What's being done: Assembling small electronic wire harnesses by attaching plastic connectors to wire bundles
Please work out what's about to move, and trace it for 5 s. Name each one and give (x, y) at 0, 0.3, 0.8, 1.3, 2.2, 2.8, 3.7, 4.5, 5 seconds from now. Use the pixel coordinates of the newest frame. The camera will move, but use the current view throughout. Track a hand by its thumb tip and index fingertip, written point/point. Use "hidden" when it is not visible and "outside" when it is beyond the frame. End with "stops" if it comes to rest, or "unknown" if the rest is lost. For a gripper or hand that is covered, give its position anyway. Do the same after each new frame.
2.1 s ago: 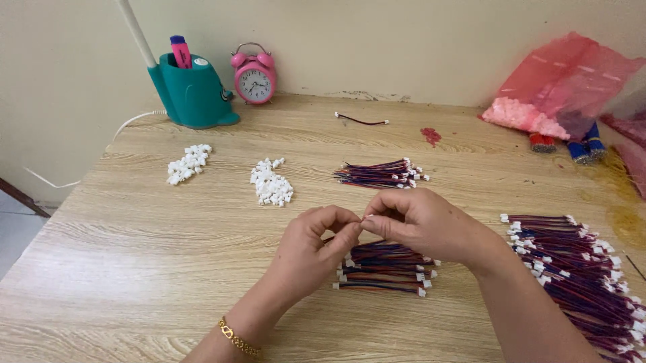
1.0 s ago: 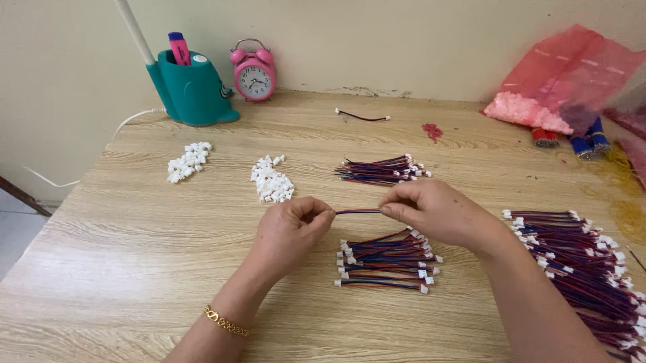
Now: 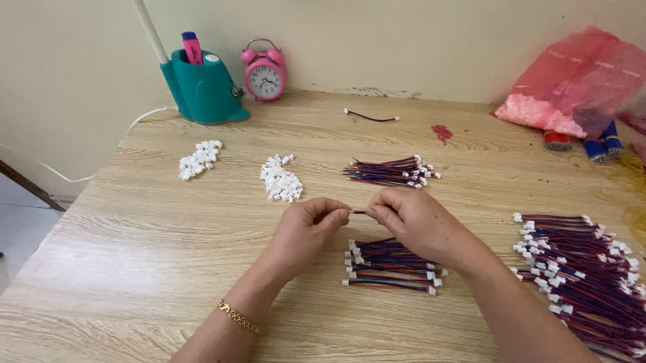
left hand: (346, 212)/(350, 213) (351, 214)/(351, 216) (345, 210)/(347, 213) (349, 215)/(351, 212) (287, 205)/(298, 200) (310, 206)/(311, 204) (339, 209)/(346, 205) stops
right hand: (373, 209)/(374, 218) (367, 210)/(369, 219) (369, 202)/(365, 208) (365, 212)/(362, 214) (368, 213)/(365, 216) (363, 213)/(363, 217) stops

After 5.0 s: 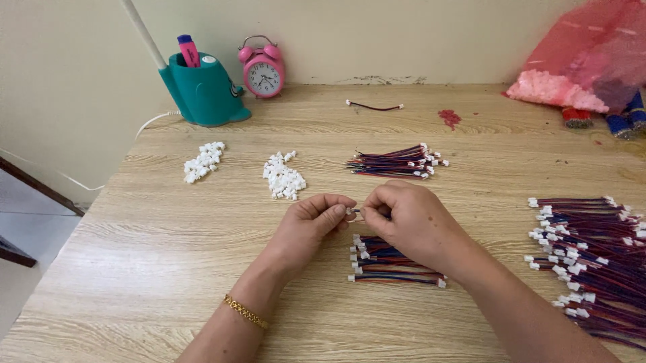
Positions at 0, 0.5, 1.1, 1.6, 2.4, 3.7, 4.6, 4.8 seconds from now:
red and blue wire harness: (381, 212) (381, 212) (380, 213) (380, 210) (371, 202) (374, 202) (376, 207) (377, 207)
right hand: (366, 209)/(369, 215) (366, 210)/(372, 218) (365, 212)/(370, 219) (364, 208)/(362, 213) (350, 220)/(359, 218) (363, 208)/(372, 213) (360, 207)/(367, 214) (358, 207)/(368, 214)

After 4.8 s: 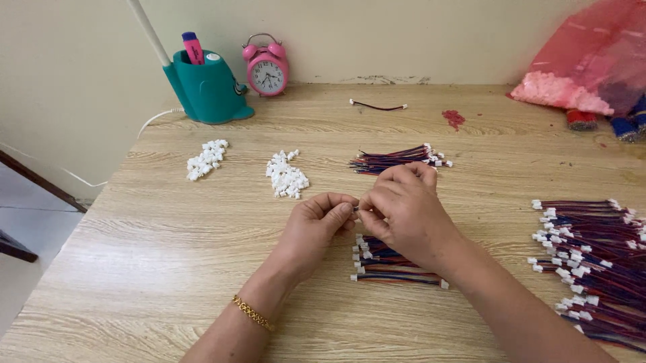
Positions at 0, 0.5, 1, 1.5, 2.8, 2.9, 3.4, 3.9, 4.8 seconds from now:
red and blue wire harness: (380, 207) (397, 222) (402, 231) (399, 233) (399, 233) (399, 233) hidden hidden hidden
red and blue wire harness: hidden hidden hidden (397, 180) (382, 201) (388, 207) (376, 215) (380, 208) (382, 208)
left hand: (350, 205)/(355, 202) (368, 220)/(373, 218) (393, 263)/(397, 236) (368, 214)/(367, 193) (346, 218)/(350, 219) (352, 221)/(356, 222) (357, 218)/(360, 218) (357, 210)/(358, 210) (352, 209)/(356, 206)
right hand: (361, 207)/(371, 213) (437, 167)/(432, 170) (430, 185)/(434, 181) (423, 189)/(422, 191) (407, 187)/(407, 180) (389, 196)/(389, 163) (367, 213)/(371, 219) (373, 207)/(376, 212) (366, 206)/(366, 213)

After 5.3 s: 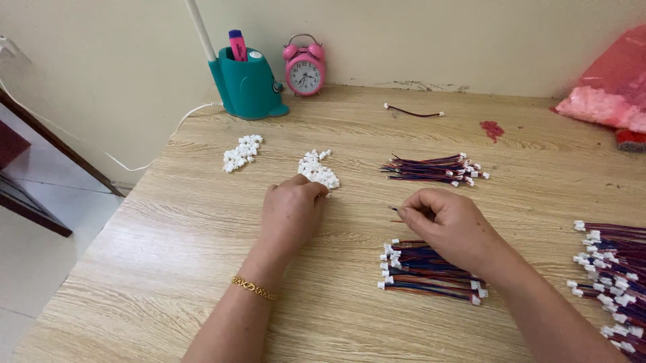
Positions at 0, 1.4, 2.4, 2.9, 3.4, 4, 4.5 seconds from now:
left hand: (321, 196)/(326, 193) (386, 216)/(387, 207) (384, 217)/(384, 207) (388, 217)/(387, 210) (381, 209)/(382, 203) stops
right hand: (406, 210)/(403, 215) (403, 217)/(403, 225) (402, 215)/(405, 225) (401, 214)/(399, 222) (400, 214)/(398, 221) (401, 216)/(412, 224) (404, 216)/(412, 221)

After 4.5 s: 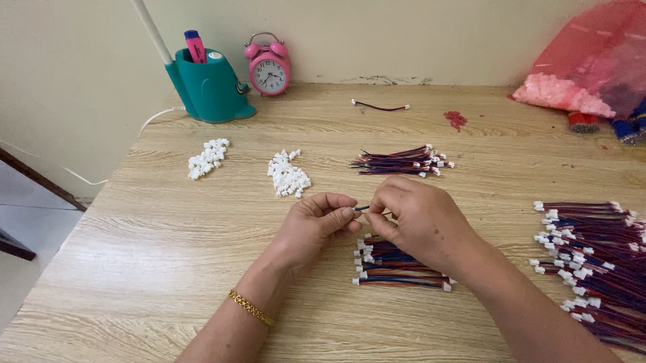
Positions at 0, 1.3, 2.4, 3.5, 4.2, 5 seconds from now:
red and blue wire harness: (382, 210) (403, 225) (396, 233) stops
red and blue wire harness: hidden hidden (404, 162) (384, 210) (379, 214) (383, 205)
left hand: (352, 210)/(354, 204) (375, 226)/(380, 219) (357, 212)/(361, 195) (362, 213)/(365, 215) (356, 218)/(359, 221) (356, 204)/(356, 208)
right hand: (372, 212)/(380, 216) (445, 169)/(439, 167) (445, 165)/(443, 158) (379, 203)/(373, 204) (374, 210)/(370, 204) (378, 203)/(374, 212)

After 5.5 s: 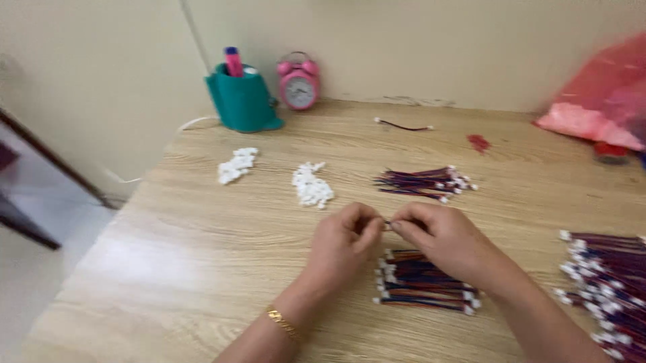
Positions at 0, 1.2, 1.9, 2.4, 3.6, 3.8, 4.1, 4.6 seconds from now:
small white plastic connector: hidden hidden (366, 214) (375, 221) stops
left hand: (379, 223)/(379, 221) (321, 207)/(328, 199) (363, 208)/(369, 205) (373, 214)/(380, 213) (375, 214)/(380, 213) (374, 217)/(378, 215) (377, 220)/(380, 217) (372, 215)/(376, 213)

